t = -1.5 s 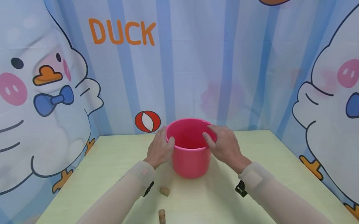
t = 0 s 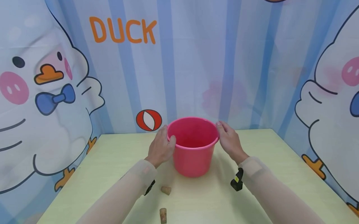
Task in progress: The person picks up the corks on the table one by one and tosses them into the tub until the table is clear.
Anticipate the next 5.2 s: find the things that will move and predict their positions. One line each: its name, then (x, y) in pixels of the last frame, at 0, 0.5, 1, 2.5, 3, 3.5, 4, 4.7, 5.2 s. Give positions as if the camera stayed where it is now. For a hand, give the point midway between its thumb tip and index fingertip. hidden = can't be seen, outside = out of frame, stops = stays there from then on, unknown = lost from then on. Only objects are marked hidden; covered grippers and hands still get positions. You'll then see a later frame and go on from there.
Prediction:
left hand: (173, 130) (172, 129) (173, 129) (170, 130) (168, 136) (165, 149) (158, 160) (146, 176) (141, 181)

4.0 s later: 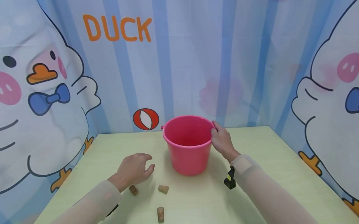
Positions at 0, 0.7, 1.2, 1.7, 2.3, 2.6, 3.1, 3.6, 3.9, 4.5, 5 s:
brown cork: (134, 190) (134, 190) (135, 189) (136, 189) (143, 179) (147, 172) (153, 162) (158, 153) (160, 149) (167, 140) (173, 136)
left hand: (155, 159) (143, 176) (138, 181) (136, 182) (145, 177) (151, 173) (157, 163) (162, 154) (164, 150) (170, 142) (175, 138)

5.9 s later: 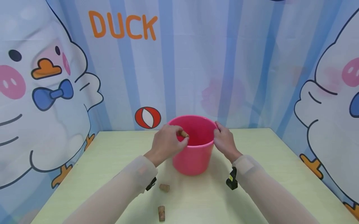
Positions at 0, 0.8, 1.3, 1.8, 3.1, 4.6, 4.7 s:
left hand: (186, 137) (183, 136) (179, 138) (173, 141) (168, 170) (167, 184) (167, 184)

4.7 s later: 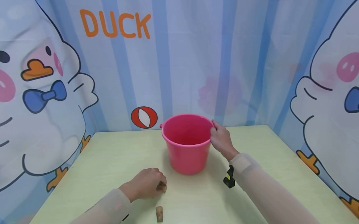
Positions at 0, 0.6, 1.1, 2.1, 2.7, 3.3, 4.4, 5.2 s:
short tan cork: (163, 188) (165, 184) (169, 177) (172, 161) (175, 152) (177, 144) (181, 135) hidden
left hand: (164, 184) (168, 181) (172, 175) (176, 159) (177, 150) (179, 143) (183, 136) (180, 135)

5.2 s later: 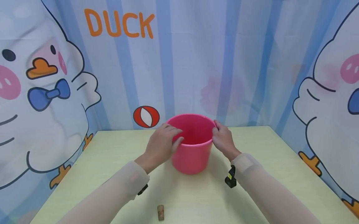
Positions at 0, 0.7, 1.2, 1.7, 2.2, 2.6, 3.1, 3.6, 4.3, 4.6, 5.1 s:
mottled brown cork: (161, 212) (161, 212) (161, 212) (161, 212) (161, 212) (161, 212) (161, 212) (161, 212) (161, 210) (163, 205) (168, 194)
left hand: (183, 134) (179, 140) (177, 145) (173, 158) (173, 170) (169, 181) (165, 196) (160, 200) (161, 203) (164, 200) (169, 191)

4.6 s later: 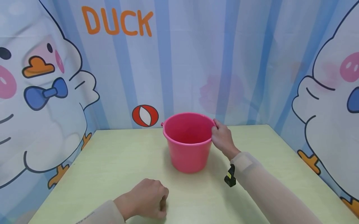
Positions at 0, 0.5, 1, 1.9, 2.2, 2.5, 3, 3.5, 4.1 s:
mottled brown cork: (163, 205) (168, 193) (171, 182) (175, 165) (175, 160) (177, 154) (180, 146) (181, 138) (183, 132)
left hand: (163, 200) (168, 191) (173, 181) (178, 164) (178, 159) (179, 153) (181, 146) (182, 139) (184, 134)

